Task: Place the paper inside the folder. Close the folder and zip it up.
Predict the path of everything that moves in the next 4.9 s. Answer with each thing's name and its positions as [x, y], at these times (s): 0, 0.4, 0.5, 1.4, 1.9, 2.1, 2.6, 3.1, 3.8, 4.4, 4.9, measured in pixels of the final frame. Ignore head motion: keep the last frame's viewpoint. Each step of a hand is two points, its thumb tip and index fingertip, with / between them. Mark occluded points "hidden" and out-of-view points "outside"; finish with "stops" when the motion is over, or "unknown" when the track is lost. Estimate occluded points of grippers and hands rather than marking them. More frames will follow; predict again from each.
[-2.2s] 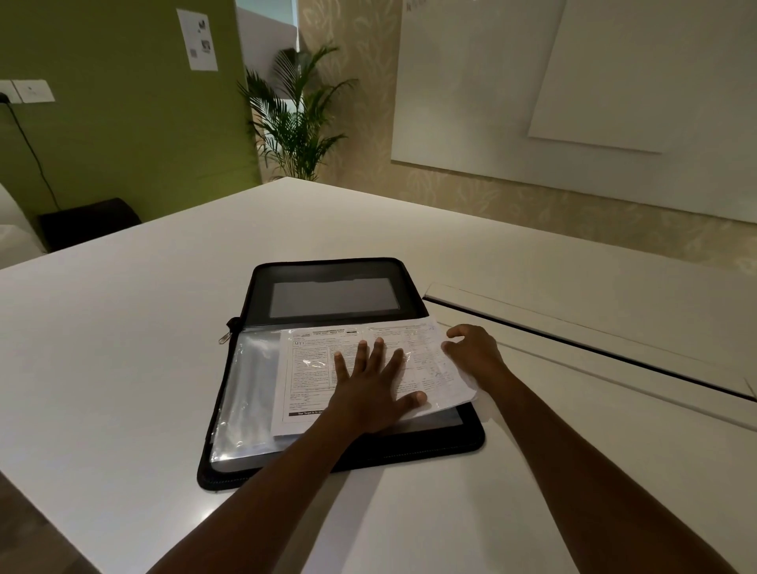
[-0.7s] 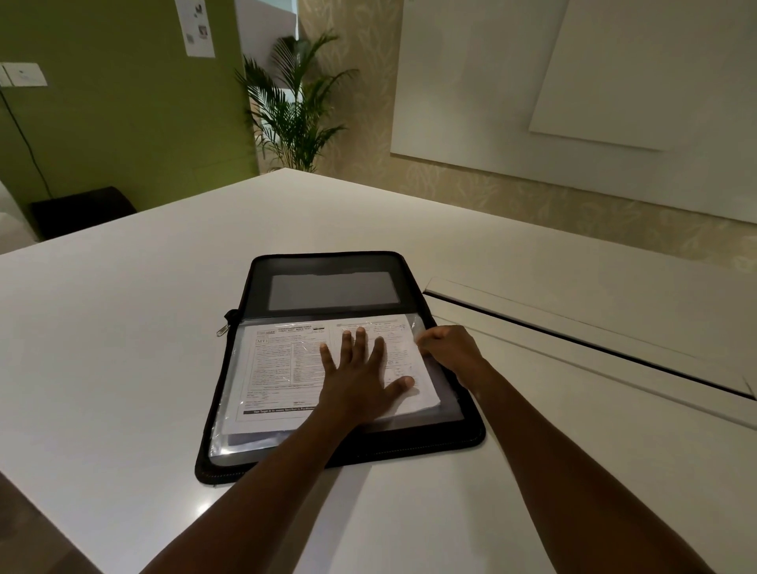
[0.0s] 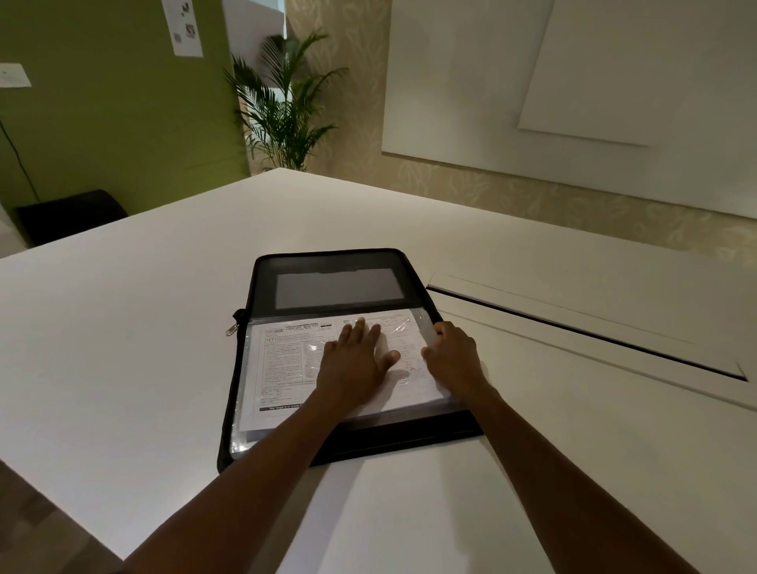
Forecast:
printed white paper: [343, 367] [340, 370] [336, 370] [330, 367] [331, 371] [335, 373] [346, 376] [363, 379] [383, 444] hidden hidden
maroon and black zip folder: [343, 346] [342, 342] [339, 341] [322, 338] [316, 333] [316, 331] [321, 333] [339, 340] [388, 363] [381, 385] [366, 384]
left hand: [391, 348]/[372, 321] [299, 321]/[295, 306] [281, 317]/[276, 303] [261, 301]/[251, 302] [244, 312]/[233, 305] [241, 320]/[229, 309] [238, 338]/[238, 332] [255, 365]/[251, 374] [283, 424]/[305, 385] [294, 435]/[301, 392] [265, 436]/[277, 393]
right hand: [423, 349]/[434, 333] [418, 359]/[433, 334] [417, 362]/[436, 338] [409, 382]/[439, 370] [422, 372]/[449, 354] [428, 367]/[451, 350] [435, 356]/[453, 337] [443, 349]/[467, 335] [455, 401]/[452, 387] [450, 442]/[476, 417] [438, 473]/[444, 447]

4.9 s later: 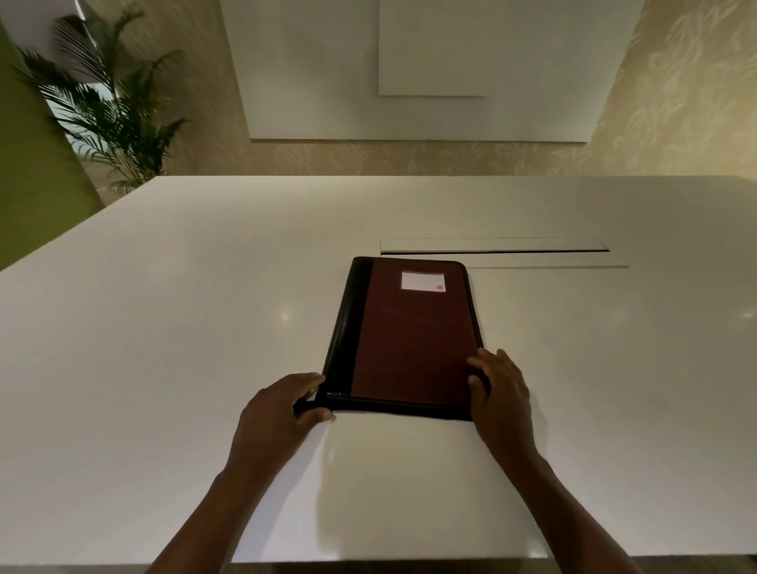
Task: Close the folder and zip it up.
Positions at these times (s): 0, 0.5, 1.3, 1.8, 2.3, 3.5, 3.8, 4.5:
left hand: [332, 412]/[325, 375] [296, 423]/[303, 411] [287, 419]/[303, 400] [279, 414]/[295, 400] [272, 411]/[296, 403] [275, 405]/[300, 398] [319, 363]/[332, 363] [368, 331]/[344, 314]
right hand: [474, 379]/[470, 360] [360, 416]/[357, 417] [305, 410]/[310, 423] [329, 409]/[335, 423] [380, 411]/[383, 428] [512, 409]/[507, 423] [514, 394]/[508, 405] [507, 361]/[496, 365]

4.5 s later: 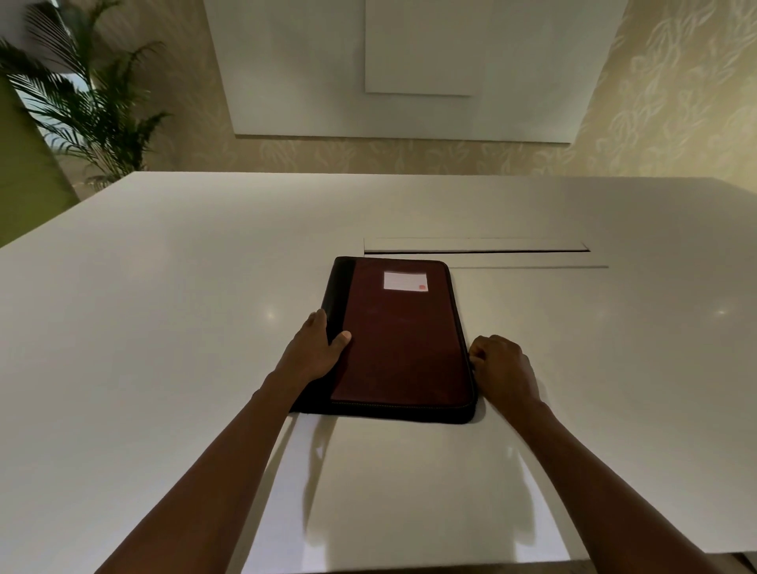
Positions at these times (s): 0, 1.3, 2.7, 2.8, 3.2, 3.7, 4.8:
left hand: [348, 332]/[324, 314] [359, 278]/[333, 258] [359, 270]/[329, 257] stops
right hand: [487, 361]/[477, 365] [459, 285]/[455, 288] [441, 260]/[437, 263] [440, 260]/[437, 263] [435, 257]/[431, 259] [437, 262]/[441, 262] [436, 257]/[440, 255]

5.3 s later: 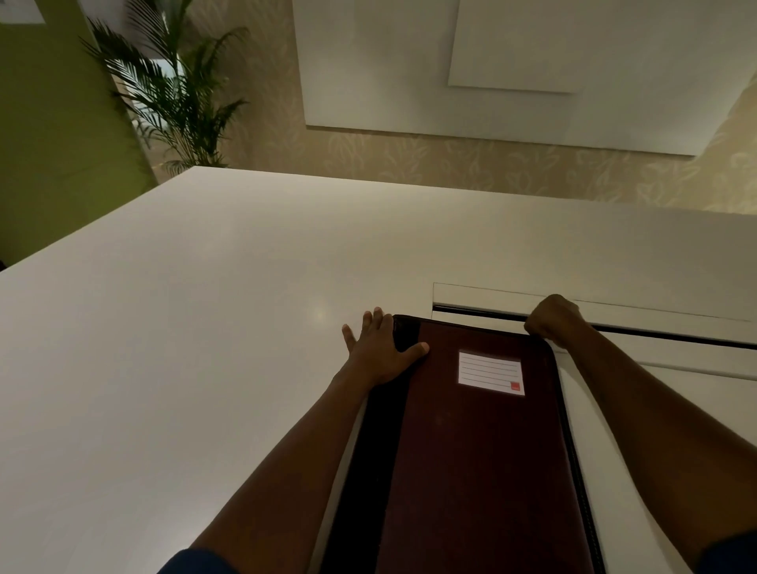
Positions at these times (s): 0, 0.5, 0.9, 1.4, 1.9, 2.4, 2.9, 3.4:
maroon and black zip folder: [467, 453] [469, 447] [465, 450] [459, 449] [461, 451] [467, 461] [459, 460] [474, 477]
left hand: [425, 344]/[386, 312] [426, 344]/[385, 310] [426, 343]/[386, 311] [426, 344]/[392, 313] [417, 340]/[386, 312] [420, 368]/[397, 332] [425, 456]/[395, 393] [425, 504]/[387, 435]
right hand: [533, 330]/[542, 328] [474, 319]/[477, 314] [441, 312]/[445, 309] [409, 306]/[413, 305] [430, 320]/[429, 321] [490, 365]/[504, 340] [482, 436]/[504, 400] [500, 478]/[512, 429]

